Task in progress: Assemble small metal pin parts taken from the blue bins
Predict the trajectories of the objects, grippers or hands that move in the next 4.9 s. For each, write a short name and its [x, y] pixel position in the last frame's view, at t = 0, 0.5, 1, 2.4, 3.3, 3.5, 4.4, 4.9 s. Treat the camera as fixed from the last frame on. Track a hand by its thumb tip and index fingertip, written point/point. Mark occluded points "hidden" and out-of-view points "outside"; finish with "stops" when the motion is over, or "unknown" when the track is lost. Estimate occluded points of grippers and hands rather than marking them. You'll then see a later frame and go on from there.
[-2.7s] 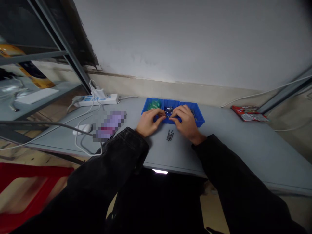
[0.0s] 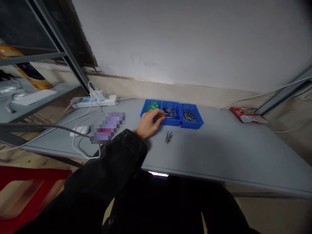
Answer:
small metal pin: hidden hidden hidden hidden hidden [168, 133] [163, 135] [166, 114]
left hand: [165, 117]/[165, 117] [164, 117]/[164, 117] [166, 120]/[167, 120] [164, 114]/[163, 114] [171, 134]/[171, 132] [170, 133]/[170, 133] [163, 132]/[165, 136] [162, 113]/[163, 114]

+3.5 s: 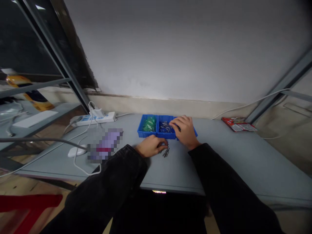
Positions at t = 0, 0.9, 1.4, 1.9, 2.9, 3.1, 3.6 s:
small metal pin: [166, 147] [161, 150] [162, 130] [167, 129] [163, 128] stops
left hand: [167, 147]/[167, 147] [160, 147]/[163, 151] [158, 129]/[159, 130] [165, 131]/[167, 129] [162, 129]/[163, 130] [163, 129]/[163, 129] [161, 127]/[161, 128]
right hand: [171, 124]/[170, 125] [171, 124]/[170, 126] [165, 131]/[165, 132] [168, 129]/[170, 134] [166, 129]/[163, 130] [167, 129]/[164, 130] [171, 125]/[169, 127]

